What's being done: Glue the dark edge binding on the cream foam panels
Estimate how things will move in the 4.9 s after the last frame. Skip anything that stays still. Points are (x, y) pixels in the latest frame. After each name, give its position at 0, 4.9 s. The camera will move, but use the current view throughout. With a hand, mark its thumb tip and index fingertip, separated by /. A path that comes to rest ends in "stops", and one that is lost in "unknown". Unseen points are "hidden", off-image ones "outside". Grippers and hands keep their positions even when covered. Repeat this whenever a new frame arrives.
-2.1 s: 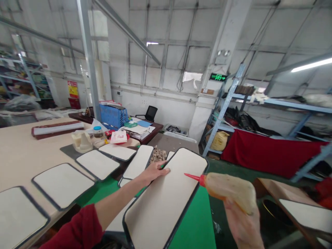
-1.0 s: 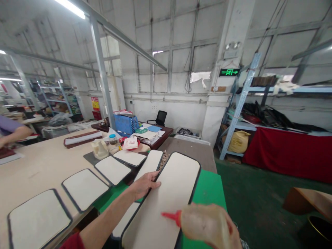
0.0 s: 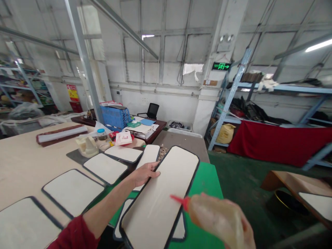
cream foam panel with dark binding: (162, 196) (208, 177)
left hand: (164, 176)/(169, 164) (185, 178)/(178, 171)

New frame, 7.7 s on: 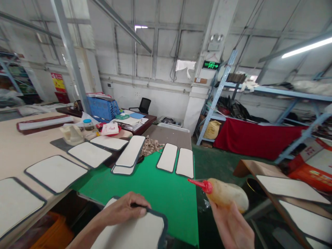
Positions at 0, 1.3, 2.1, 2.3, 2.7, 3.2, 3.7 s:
glue squeeze bottle with red nozzle: (224, 194) hidden (201, 169) (203, 170) (205, 172) stops
cream foam panel with dark binding: (132, 232) (130, 218) (124, 210) (125, 210) (125, 209) (122, 204) (118, 201)
left hand: (148, 213)/(146, 220) (155, 202)/(156, 198) (147, 195)/(152, 193) (147, 194)/(152, 192) (146, 193)/(151, 190) (144, 182)/(146, 179) (143, 173)/(139, 173)

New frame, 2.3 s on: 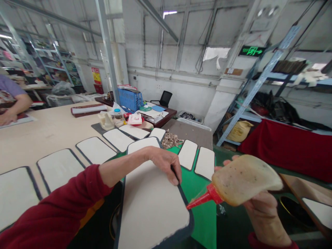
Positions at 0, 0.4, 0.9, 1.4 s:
glue squeeze bottle with red nozzle: (243, 181) (247, 185) (252, 187) (251, 189)
cream foam panel with dark binding: (153, 201) (153, 200) (149, 193) (145, 189)
left hand: (178, 194)/(179, 190) (176, 191)/(178, 187) (172, 178)/(173, 175) (171, 168)/(165, 167)
right hand: (242, 184)/(239, 159) (252, 193)/(243, 163) (258, 197)/(252, 167) (253, 196)/(260, 173)

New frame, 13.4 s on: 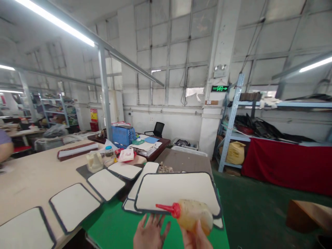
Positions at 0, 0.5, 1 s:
cream foam panel with dark binding: (176, 192) (160, 209) (142, 214)
left hand: (153, 216)/(157, 208) (161, 187)/(160, 175) (156, 193)/(162, 183)

